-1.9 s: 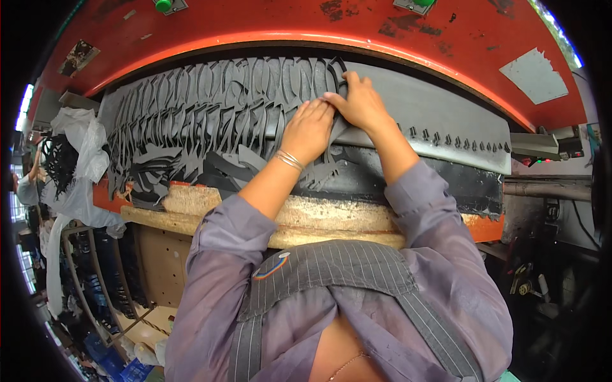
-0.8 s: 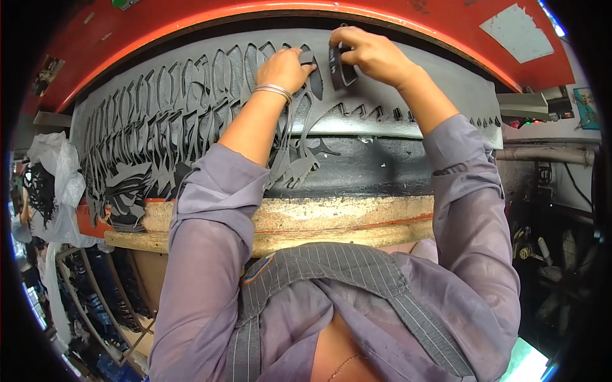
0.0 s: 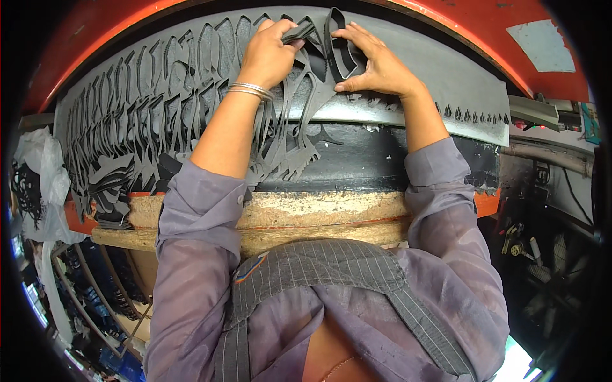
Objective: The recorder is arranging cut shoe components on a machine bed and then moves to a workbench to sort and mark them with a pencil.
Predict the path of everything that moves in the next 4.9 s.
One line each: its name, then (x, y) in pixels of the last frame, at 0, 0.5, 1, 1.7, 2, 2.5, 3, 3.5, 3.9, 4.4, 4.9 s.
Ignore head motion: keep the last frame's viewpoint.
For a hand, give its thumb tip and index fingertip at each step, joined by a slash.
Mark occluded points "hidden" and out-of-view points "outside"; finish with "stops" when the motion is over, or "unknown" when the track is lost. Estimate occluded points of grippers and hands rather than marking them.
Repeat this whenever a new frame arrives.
curved black metal cutting die: (340, 48) (341, 47) (355, 45) (371, 53) (346, 48) (341, 45) (346, 53) hidden hidden hidden hidden
small stack of grey cut pieces: (299, 34) (317, 46) (212, 42) (321, 86) (326, 95) (244, 132) (110, 110) (38, 108) (193, 172) hidden hidden
left hand: (298, 41)/(294, 29) (303, 51)/(308, 37) (230, 48)/(233, 36) (325, 91)/(314, 75) (319, 99)/(323, 81) (282, 148)/(282, 122) (109, 85)/(123, 79) (52, 88)/(64, 90) (166, 142)/(198, 144) (191, 123)/(133, 130) (348, 84)/(342, 61)
right hand: (340, 88)/(335, 35) (343, 83)/(335, 35) (349, 78)/(345, 28) (352, 79)/(354, 28) (340, 80)/(333, 29) (340, 87)/(334, 32) (413, 31)/(441, 9) (484, 63)/(491, 74) (328, 231)/(334, 214) (334, 217)/(338, 200) (331, 22)/(345, 6)

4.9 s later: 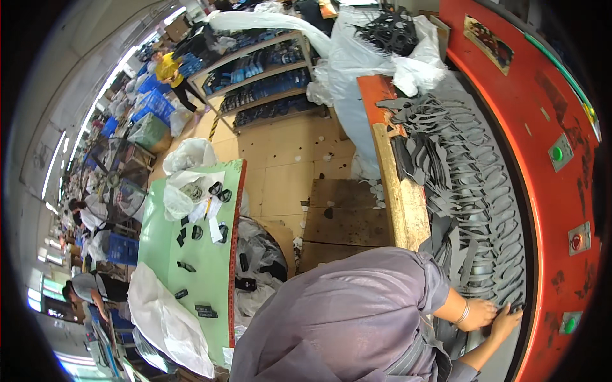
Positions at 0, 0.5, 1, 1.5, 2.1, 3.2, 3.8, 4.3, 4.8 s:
curved black metal cutting die: hidden (517, 332) (490, 343) (458, 343) hidden hidden hidden hidden (423, 351)
small stack of grey cut pieces: hidden hidden hidden (459, 301) (405, 269) (392, 264) (420, 303) (413, 304) (486, 308)
left hand: (477, 330)/(490, 321) (502, 332)/(508, 314) (499, 340)/(501, 318) (469, 298)/(462, 310) (422, 257)/(418, 266) (377, 266)/(381, 261) (283, 264)/(299, 269) (296, 281)/(305, 282) (387, 250)/(386, 249)
right hand: (511, 305)/(520, 308) (506, 338)/(512, 333) (476, 337)/(481, 328) (447, 338)/(461, 326) (429, 354)/(438, 346) (397, 275)/(404, 260) (412, 312)/(418, 300) (408, 313)/(416, 304) (473, 312)/(479, 311)

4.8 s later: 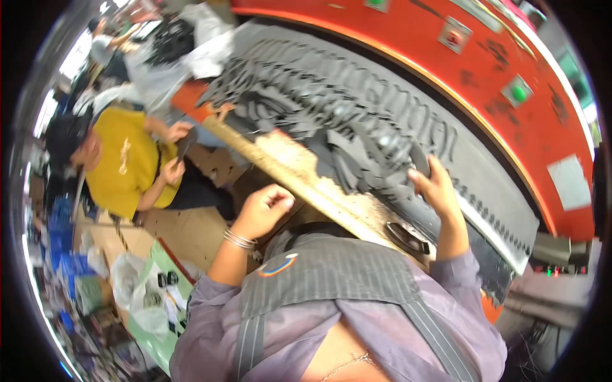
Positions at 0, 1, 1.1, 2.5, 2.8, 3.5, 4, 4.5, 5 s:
bundle of grey cut shoe pieces: (352, 164) (340, 155) (340, 156) (317, 183) (308, 183) (214, 137) (206, 159) (220, 186) (218, 199)
left hand: (290, 202)/(290, 201) (328, 146)/(311, 134) (331, 145)/(314, 134) (310, 173)/(324, 163) (293, 177)/(324, 175) (207, 143)/(221, 129) (206, 160)/(212, 144) (224, 187)/(224, 170) (219, 213)/(215, 192)
right hand: (411, 174)/(417, 169) (340, 167)/(367, 147) (338, 167)/(369, 146) (323, 205)/(324, 164) (291, 173)/(290, 136) (285, 90)/(296, 79) (304, 83)/(308, 67) (322, 58)/(324, 57) (235, 189)/(221, 176)

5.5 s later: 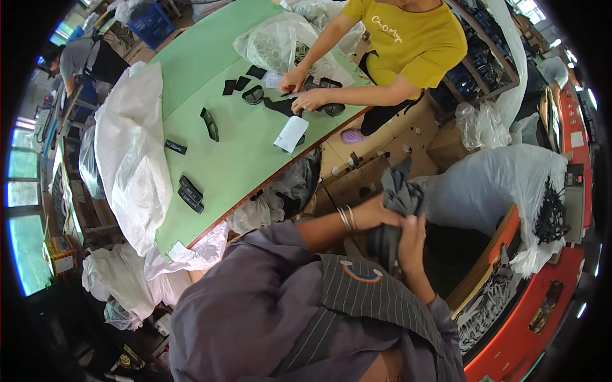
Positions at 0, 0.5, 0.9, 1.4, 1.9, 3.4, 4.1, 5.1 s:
bundle of grey cut shoe pieces: (397, 208) (341, 173) (307, 170) (314, 169) (313, 173) (307, 199) (290, 182) (314, 148)
left hand: (403, 224)/(412, 200) (336, 184)/(359, 177) (308, 181)/(325, 171) (321, 189)/(324, 174) (321, 187)/(319, 171) (320, 213)/(313, 200) (303, 194)/(294, 178) (321, 183)/(324, 154)
right hand: (407, 219)/(414, 203) (347, 126)/(342, 116) (298, 153)/(296, 142) (294, 100)/(292, 93) (303, 100)/(306, 89) (306, 53)/(307, 53) (295, 68)/(296, 71) (324, 162)/(317, 151)

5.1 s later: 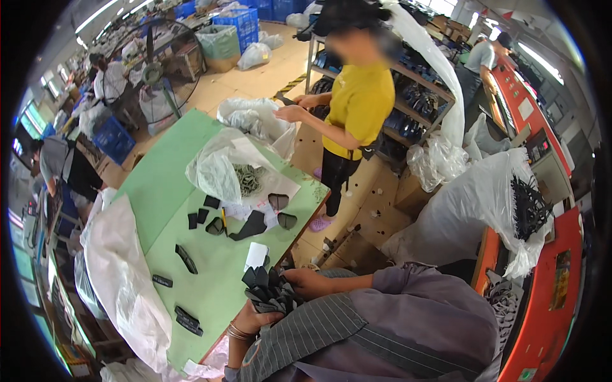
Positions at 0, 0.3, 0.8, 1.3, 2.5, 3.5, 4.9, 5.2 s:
bundle of grey cut shoe pieces: (270, 289) (289, 281) (285, 274) (293, 278) (273, 273) (290, 271) (277, 260) (266, 266)
thin rubber band: hidden hidden hidden (315, 270) (290, 294) hidden (297, 285) (282, 282)
left hand: (282, 317)/(280, 289) (294, 311)/(292, 282) (293, 302)/(288, 272) (299, 305)/(290, 268) (277, 289)/(272, 285) (302, 302)/(296, 270) (284, 281)/(274, 272) (273, 282)/(265, 269)
right hand: (284, 291)/(276, 283) (297, 263)/(295, 259) (270, 265)/(267, 265) (317, 261)/(311, 270) (315, 292)/(308, 295) (292, 249)/(289, 255) (321, 286)/(322, 291) (309, 283)/(302, 287)

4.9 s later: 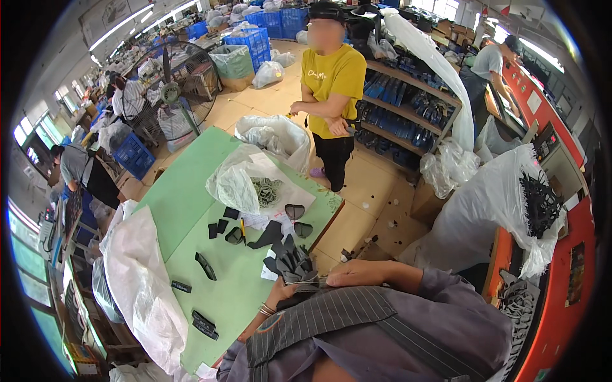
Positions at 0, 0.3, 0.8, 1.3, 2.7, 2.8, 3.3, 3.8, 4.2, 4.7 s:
bundle of grey cut shoe pieces: (293, 265) (282, 271) (281, 273) (280, 277) (268, 302) (269, 300) (261, 300) (263, 296) stops
thin rubber band: (308, 283) (294, 282) (290, 286) (290, 286) hidden hidden hidden hidden hidden hidden
left hand: (298, 285)/(290, 277) (288, 286)/(281, 275) (291, 292)/(292, 276) (284, 288)/(299, 275) (256, 297)/(270, 293) (255, 298)/(268, 294) (255, 294)/(266, 293) (257, 293)/(267, 291) stops
right hand: (330, 283)/(332, 290) (320, 282)/(314, 287) (320, 287)/(308, 286) (321, 290)/(308, 287) (329, 277)/(321, 282) (326, 277)/(320, 283) (324, 278)/(316, 282) (367, 284)/(367, 283) (382, 293)/(384, 293) (378, 289)/(380, 289)

